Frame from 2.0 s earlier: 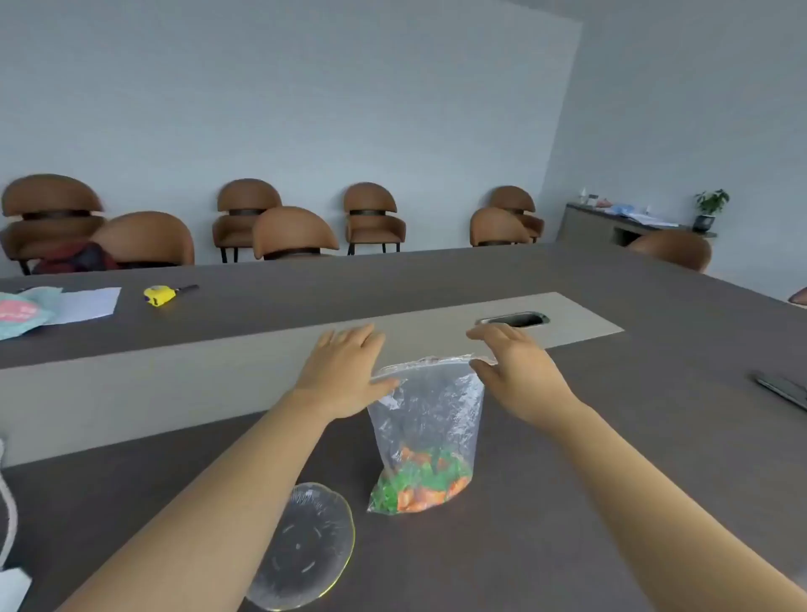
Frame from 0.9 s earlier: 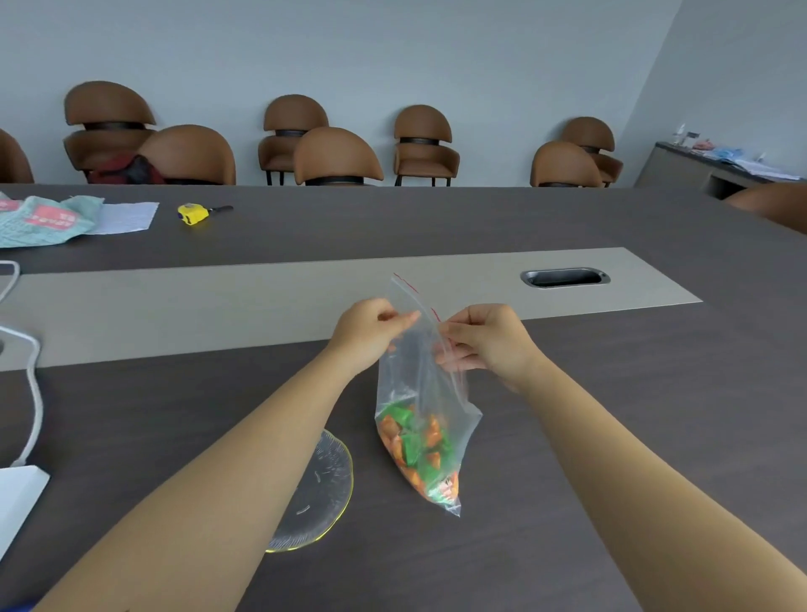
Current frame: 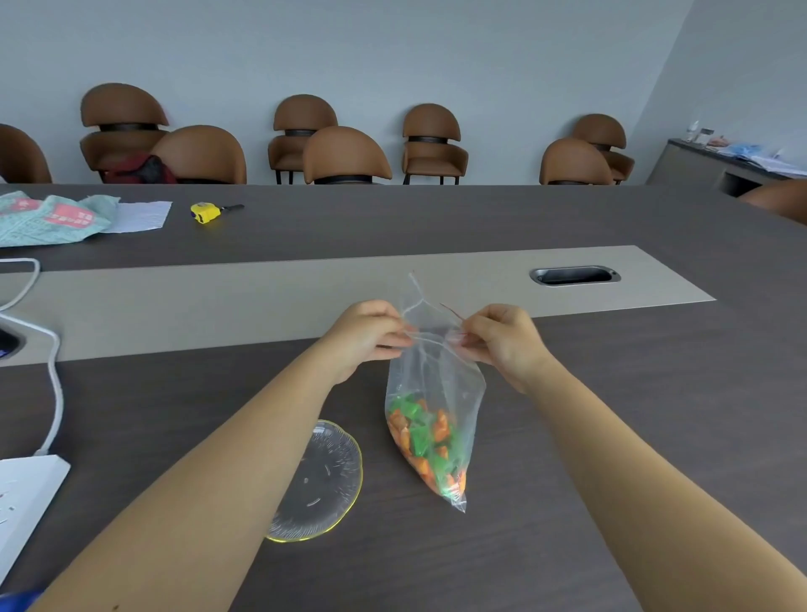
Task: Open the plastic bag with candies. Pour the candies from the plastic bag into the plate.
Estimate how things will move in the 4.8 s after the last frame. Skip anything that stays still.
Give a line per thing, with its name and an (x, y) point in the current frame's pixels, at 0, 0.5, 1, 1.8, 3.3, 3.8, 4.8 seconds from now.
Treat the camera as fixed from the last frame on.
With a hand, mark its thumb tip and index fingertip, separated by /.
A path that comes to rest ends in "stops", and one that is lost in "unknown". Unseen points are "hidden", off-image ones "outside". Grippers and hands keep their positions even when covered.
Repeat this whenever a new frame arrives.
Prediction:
clear plastic zip bag: (432, 397) (403, 358) (408, 381) (409, 391) (298, 513) (299, 498) (285, 471)
green and orange wrapped candies: (427, 444) (389, 414) (397, 428) (416, 452) (299, 588) (300, 557) (290, 502)
left hand: (401, 322)/(402, 328) (347, 281)/(354, 285) (426, 337)/(408, 322) (392, 363)/(385, 371) (265, 586)/(263, 579) (248, 539)/(268, 539) (244, 515)/(250, 510)
right hand: (462, 325)/(464, 330) (473, 312)/(474, 305) (439, 297)/(444, 305) (431, 370)/(442, 384) (338, 535)/(338, 547) (332, 489)/(327, 514) (342, 466)/(350, 477)

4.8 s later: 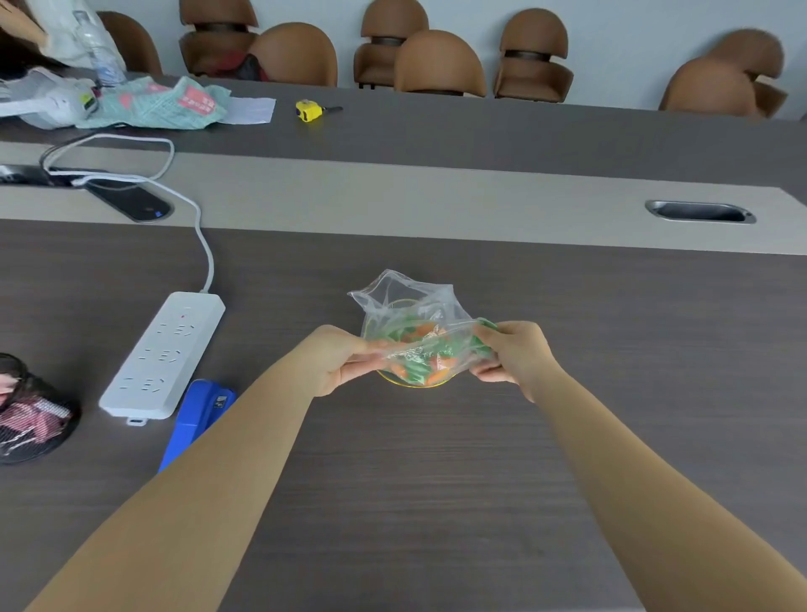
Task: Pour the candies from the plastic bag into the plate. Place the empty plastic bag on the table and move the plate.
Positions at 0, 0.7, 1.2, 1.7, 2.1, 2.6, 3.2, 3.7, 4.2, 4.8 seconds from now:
clear plastic zip bag: (420, 328) (423, 323) (422, 322) (428, 319) (424, 331) (423, 323) (423, 303) (427, 299) (474, 248) (565, 373)
green and orange wrapped candies: (426, 352) (427, 346) (417, 350) (424, 347) (421, 364) (417, 353) (415, 339) (413, 346) stops
left hand: (391, 353)/(395, 350) (385, 344)/(381, 325) (379, 321)/(379, 334) (385, 311)/(373, 312) (383, 330)/(379, 324) (384, 308)/(371, 305) (386, 282)/(378, 271) (381, 264)/(377, 255) (426, 224)/(414, 215) (545, 427)/(531, 386)
right hand: (473, 331)/(473, 347) (481, 329)/(477, 334) (474, 314)/(483, 332) (473, 324)/(498, 315) (472, 345)/(491, 349) (470, 317)/(479, 308) (484, 296)/(477, 273) (488, 273)/(482, 249) (544, 241)/(542, 201) (625, 426)/(611, 395)

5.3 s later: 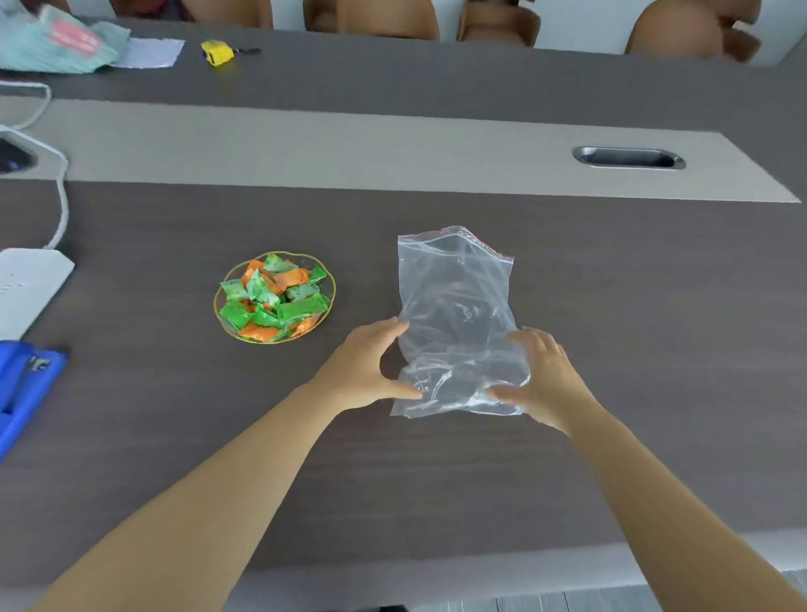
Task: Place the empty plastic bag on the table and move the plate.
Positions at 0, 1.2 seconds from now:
gold-rimmed glass plate: (275, 298) (280, 234)
green and orange wrapped candies: (274, 299) (281, 236)
left hand: (420, 389)/(407, 315) (260, 265)/(233, 222)
right hand: (486, 387)/(500, 331) (290, 262)/(331, 232)

